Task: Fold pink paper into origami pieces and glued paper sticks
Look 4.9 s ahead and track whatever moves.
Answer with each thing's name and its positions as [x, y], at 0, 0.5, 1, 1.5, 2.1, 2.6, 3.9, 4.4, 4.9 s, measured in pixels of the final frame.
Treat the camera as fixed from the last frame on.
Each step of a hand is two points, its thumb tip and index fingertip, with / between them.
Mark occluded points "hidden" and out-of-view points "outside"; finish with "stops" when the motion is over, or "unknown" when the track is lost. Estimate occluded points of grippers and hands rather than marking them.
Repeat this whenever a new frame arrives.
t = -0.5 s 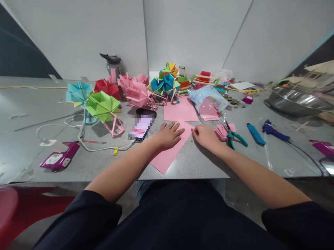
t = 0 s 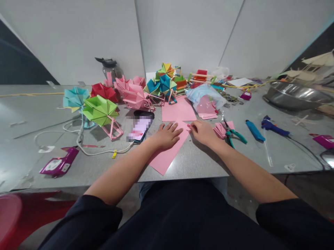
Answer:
pink paper sheet: [169, 149] [171, 147] [170, 149] [168, 146] [167, 145] [169, 141] [173, 139] [168, 151] [168, 149]
small pink craft knife: [189, 128] [170, 163] [167, 175] hidden hidden [205, 138] stops
left hand: [179, 137]/[183, 129] [178, 137]/[183, 130] [179, 135]/[182, 126] [166, 124]/[169, 117] [162, 116]/[164, 116] [174, 129]/[174, 125] unknown
right hand: [190, 127]/[190, 130] [171, 164]/[172, 167] [168, 173]/[168, 175] [187, 133]/[187, 128] [182, 132]/[185, 125] [187, 121]/[191, 123] [188, 126]/[190, 127] [186, 126]/[188, 127] [187, 122]/[189, 125]

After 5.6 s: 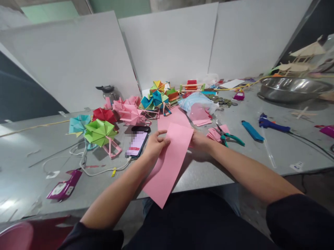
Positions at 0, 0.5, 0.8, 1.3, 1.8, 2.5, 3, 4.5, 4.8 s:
pink paper sheet: [170, 161] [160, 139] [165, 145] [160, 144] [166, 155] [166, 150] [182, 171] stops
left hand: [172, 139]/[166, 132] [151, 126]/[148, 132] [157, 128]/[155, 133] [151, 125]/[149, 130] [166, 134]/[160, 134] [166, 133]/[161, 138] [168, 146]/[171, 142] [172, 148]/[171, 138] [172, 148]/[171, 138]
right hand: [178, 132]/[176, 136] [171, 142]/[174, 138] [171, 138]/[178, 143] [183, 131]/[182, 131] [173, 142]/[171, 140] [178, 129]/[179, 132] [183, 141]/[183, 133] [175, 148]/[173, 137] [175, 148]/[173, 137]

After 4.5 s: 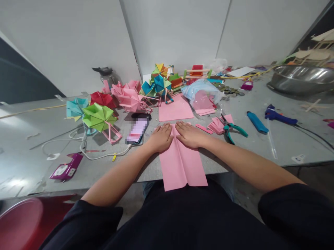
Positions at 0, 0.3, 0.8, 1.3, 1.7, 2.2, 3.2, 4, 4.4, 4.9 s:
left hand: [172, 136]/[171, 127] [172, 136]/[171, 126] [171, 137]/[171, 125] [172, 137]/[172, 125] [172, 137]/[172, 125] [174, 140]/[172, 129] [173, 139]/[172, 129] [176, 150]/[175, 137] [176, 157]/[177, 145] [178, 164]/[177, 147]
right hand: [175, 136]/[174, 126] [175, 136]/[174, 126] [176, 133]/[173, 124] [175, 133]/[175, 124] [176, 134]/[175, 124] [176, 137]/[175, 127] [178, 136]/[176, 126] [184, 146]/[183, 133] [187, 152]/[185, 140] [188, 159]/[186, 143]

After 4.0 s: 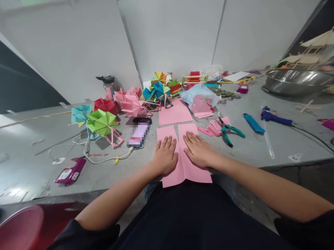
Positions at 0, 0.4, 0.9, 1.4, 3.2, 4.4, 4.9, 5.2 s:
pink paper strip: hidden hidden hidden hidden [201, 142] [200, 140] [195, 136] [193, 136]
left hand: [176, 152]/[175, 140] [177, 158]/[178, 147] [179, 165]/[177, 149] [176, 163]/[176, 149] unknown
right hand: [184, 148]/[183, 136] [187, 153]/[185, 142] [189, 160]/[186, 145] [190, 157]/[188, 144] [213, 167]/[201, 150] [190, 139]/[188, 130] [192, 138]/[182, 133] [192, 140]/[179, 137]

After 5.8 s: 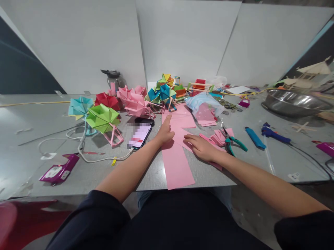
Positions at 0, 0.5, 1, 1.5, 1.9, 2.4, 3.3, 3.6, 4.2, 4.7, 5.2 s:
pink paper sheet: [175, 160] [176, 159] [176, 160] [175, 160] [175, 160] [175, 161] [177, 162] [181, 162] [186, 162] [188, 174] [186, 155]
pink paper strip: [197, 144] [198, 145] [192, 136] [191, 132] [188, 124] [187, 123] stops
left hand: [170, 132]/[171, 114] [170, 133]/[173, 114] [173, 132]/[177, 129] [174, 132]/[176, 133] [174, 133]/[176, 134] [175, 133]/[176, 135] [171, 132]/[173, 133] [170, 140]/[171, 137] [164, 146]/[165, 145] [150, 181]/[163, 182] [154, 162]/[165, 161]
right hand: [193, 146]/[182, 142] [192, 145]/[185, 139] [190, 137]/[184, 135] [191, 160]/[189, 145] [183, 149]/[184, 137] [183, 148]/[184, 135] [183, 185]/[176, 167] [193, 192]/[193, 179] [208, 162]/[208, 160] [231, 181]/[217, 178] [219, 161]/[208, 158]

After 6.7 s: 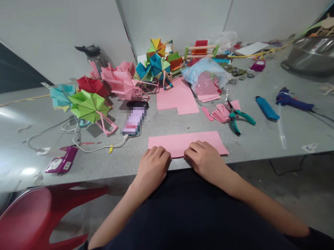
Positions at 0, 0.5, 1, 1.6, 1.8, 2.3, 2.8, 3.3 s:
left hand: [168, 158]/[167, 160] [163, 155]/[161, 160] [157, 154]/[154, 160] [152, 154]/[150, 158] [152, 155]/[156, 155] [173, 171]/[172, 154] stops
right hand: [186, 155]/[187, 158] [197, 151]/[199, 155] [210, 149]/[210, 153] [223, 149]/[224, 153] [225, 149]/[226, 153] [224, 149]/[218, 151] [184, 165]/[174, 160] [189, 167]/[186, 153]

